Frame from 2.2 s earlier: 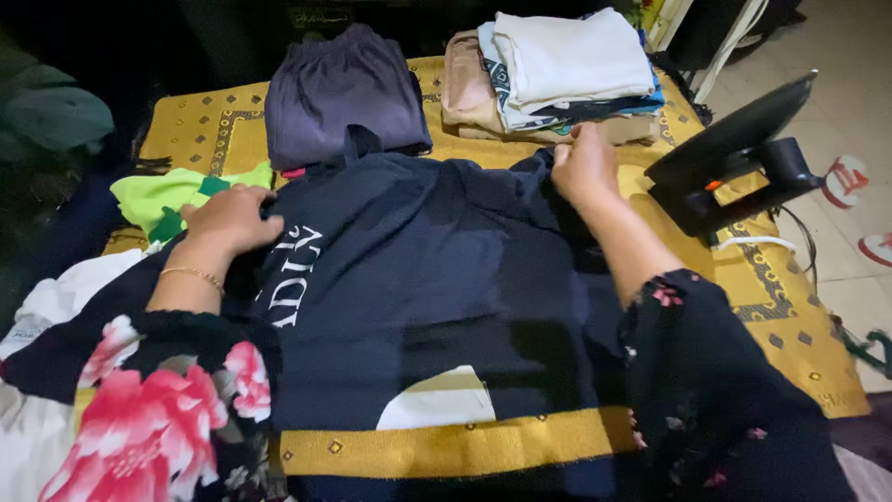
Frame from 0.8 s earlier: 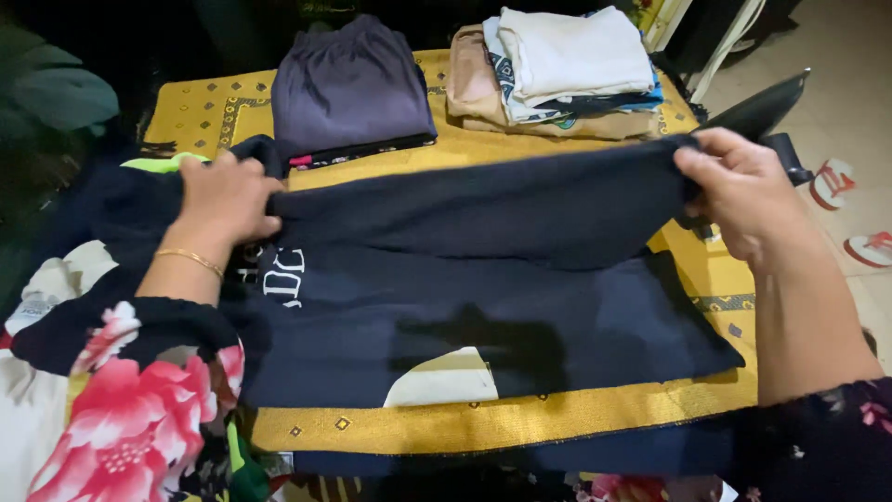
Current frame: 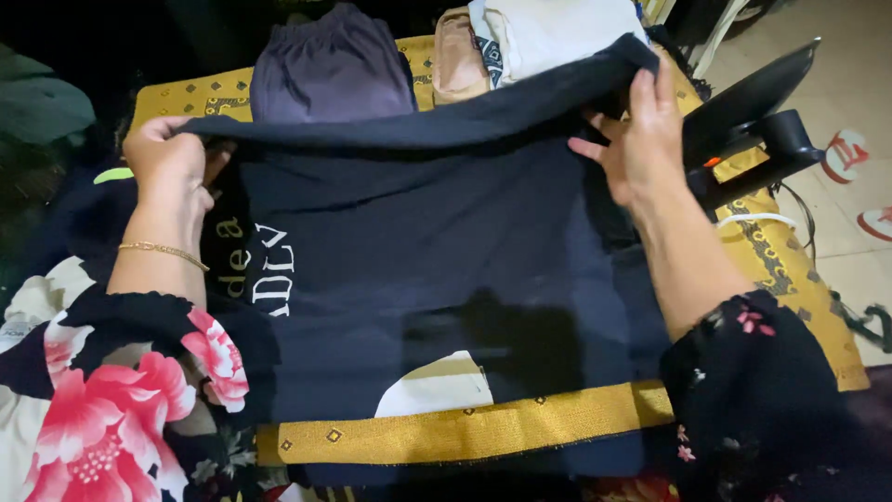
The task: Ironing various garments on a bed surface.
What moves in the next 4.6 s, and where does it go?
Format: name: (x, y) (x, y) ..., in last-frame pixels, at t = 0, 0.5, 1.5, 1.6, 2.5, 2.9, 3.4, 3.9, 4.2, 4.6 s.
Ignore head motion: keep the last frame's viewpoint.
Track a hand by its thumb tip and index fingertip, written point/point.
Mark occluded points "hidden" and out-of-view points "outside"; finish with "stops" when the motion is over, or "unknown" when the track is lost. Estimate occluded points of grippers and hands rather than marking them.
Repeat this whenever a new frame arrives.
dark navy printed T-shirt: (411, 258) (418, 275) (404, 301) (406, 303) (411, 299) (402, 299) (410, 295) (400, 301) stops
left hand: (201, 134)/(201, 119) (236, 160)/(227, 145) (210, 322)/(206, 295) (212, 338)/(202, 310) (280, 230)/(271, 223) (272, 239)/(276, 221) (265, 217)/(266, 200) (318, 319)/(298, 303) (294, 319)/(287, 303) (268, 332)/(282, 298)
right hand: (647, 75)/(646, 50) (648, 123)/(633, 125) (636, 267)/(663, 281) (654, 275)/(676, 290) (659, 195)/(666, 186) (588, 214)/(550, 187) (648, 187)/(653, 184) (608, 288)/(657, 264) (652, 253)/(660, 260) (675, 298)/(674, 299)

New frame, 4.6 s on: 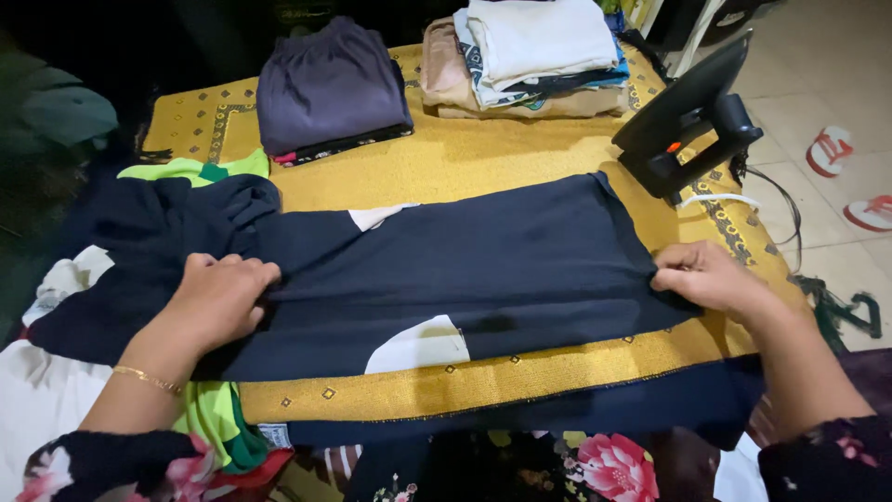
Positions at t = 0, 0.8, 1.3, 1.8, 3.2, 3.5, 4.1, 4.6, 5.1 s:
left hand: (265, 314)/(278, 283) (295, 235)/(294, 229) (279, 204)/(269, 207) (270, 220)/(276, 207) (252, 214)/(250, 209) (255, 216)/(253, 210) (267, 213)/(261, 209) (326, 249)/(318, 209) (279, 332)/(260, 300)
right hand: (658, 283)/(657, 283) (583, 217)/(595, 208) (575, 222)/(605, 197) (594, 194)/(583, 173) (661, 194)/(658, 182) (683, 186)/(689, 176) (646, 202)/(666, 194) (631, 246)/(660, 249) (618, 261)/(658, 266)

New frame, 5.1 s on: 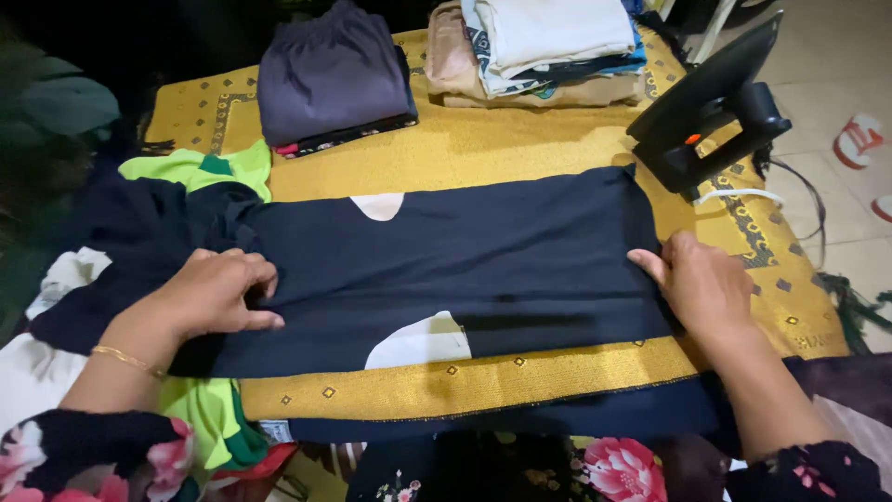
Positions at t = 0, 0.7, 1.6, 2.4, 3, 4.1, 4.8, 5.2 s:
black clothes iron: (711, 114) (711, 114) (711, 114) (711, 114) (711, 114) (711, 114) (713, 116) (693, 106)
left hand: (286, 328)/(268, 296) (270, 301)/(268, 286) (313, 214)/(306, 215) (308, 212)/(303, 214) (309, 212)/(304, 212) (375, 240)/(379, 207) stops
right hand: (633, 258)/(674, 264) (672, 231)/(698, 268) (548, 217)/(557, 203) (568, 202)/(620, 174) (567, 207)/(603, 187) (575, 210)/(592, 192) (713, 144)/(752, 136) (726, 99)/(749, 90)

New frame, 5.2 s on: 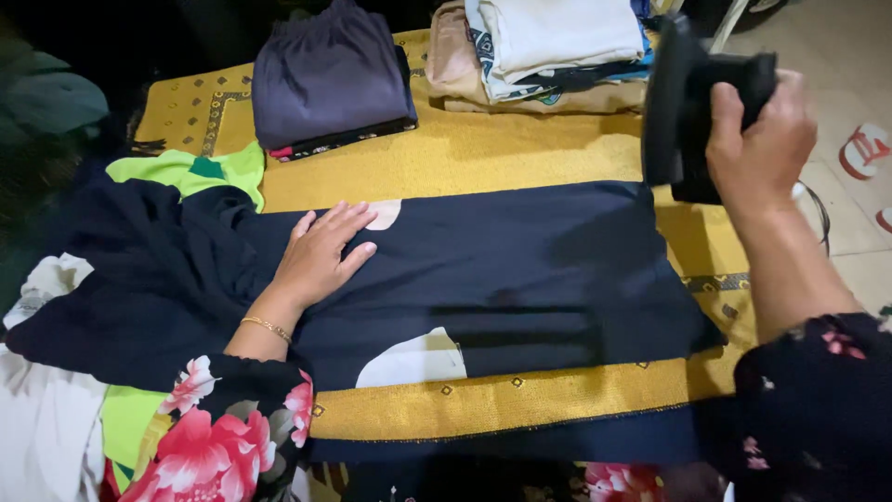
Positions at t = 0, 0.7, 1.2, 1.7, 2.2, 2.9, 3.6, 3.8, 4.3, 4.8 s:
black clothes iron: (697, 114) (627, 213) (648, 212) (668, 233) (659, 222) (626, 248) (579, 231) (565, 233) (551, 244) (527, 237)
left hand: (371, 251)/(372, 214) (369, 250)/(369, 213) (369, 251)/(369, 213) (369, 249)/(368, 211) (370, 247)/(369, 210) (331, 242)/(322, 206) (329, 235)/(319, 201) (307, 227)/(290, 206) (252, 212)/(249, 207) (330, 246)/(330, 225)
right hand: (730, 107)/(753, 98) (603, 161)/(645, 149) (629, 154)/(677, 150) (652, 174)/(699, 177) (639, 165)/(688, 158) (597, 218)/(638, 197) (536, 209)/(576, 176) (528, 218)/(567, 183) (518, 236)/(546, 197) (492, 228)/(523, 190)

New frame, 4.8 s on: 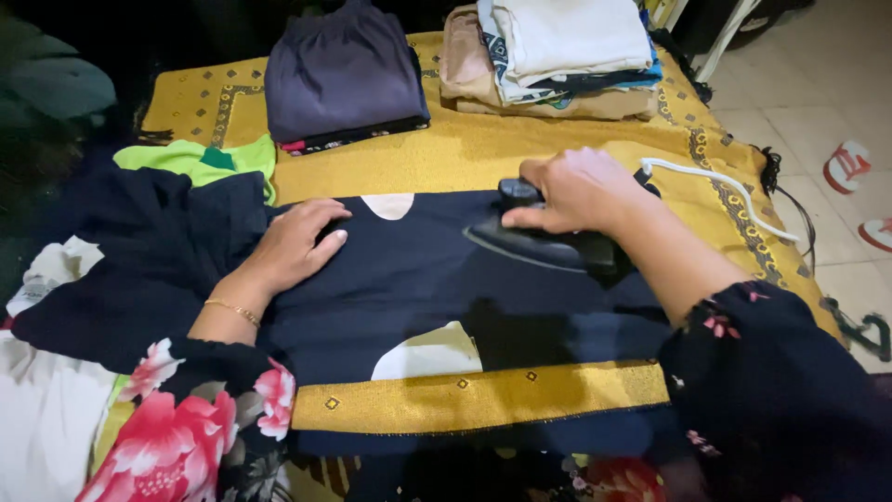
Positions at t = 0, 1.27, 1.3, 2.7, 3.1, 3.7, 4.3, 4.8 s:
black clothes iron: (546, 233) (483, 212) (479, 207) (532, 268) (513, 264) (551, 265) (628, 253) (657, 222)
left hand: (341, 239)/(341, 218) (330, 243)/(329, 200) (330, 243)/(329, 200) (333, 242)/(327, 200) (332, 242)/(326, 201) (332, 243)/(326, 201) (334, 242)/(329, 201) (365, 232)/(390, 201)
right hand: (507, 225)/(536, 188) (436, 198)/(476, 161) (431, 191)/(473, 156) (491, 270)/(531, 227) (469, 263)/(502, 221) (510, 250)/(555, 214) (587, 227)/(635, 202) (614, 181)/(661, 167)

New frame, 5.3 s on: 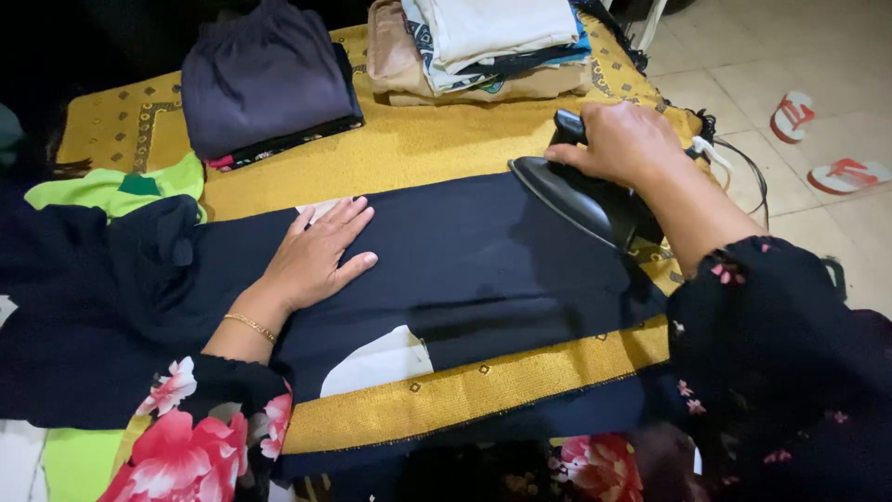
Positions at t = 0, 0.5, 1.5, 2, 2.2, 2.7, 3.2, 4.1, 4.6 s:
black clothes iron: (588, 188) (561, 203) (469, 198) (438, 202) (420, 197) (387, 211) (371, 210) (356, 221) (409, 225)
left hand: (373, 262)/(369, 213) (370, 260)/(365, 209) (304, 267)/(281, 208) (305, 261)/(272, 202) (300, 263)/(266, 203) (278, 274)/(236, 211) (267, 254)/(233, 206) (257, 245)/(244, 207) (263, 250)/(255, 214)
right hand: (547, 156)/(591, 132) (518, 183)/(558, 153) (430, 187)/(465, 146) (398, 200)/(428, 159) (374, 187)/(405, 147) (339, 206)/(368, 164) (319, 206)/(344, 163) (300, 212)/(330, 175) (356, 206)/(394, 169)

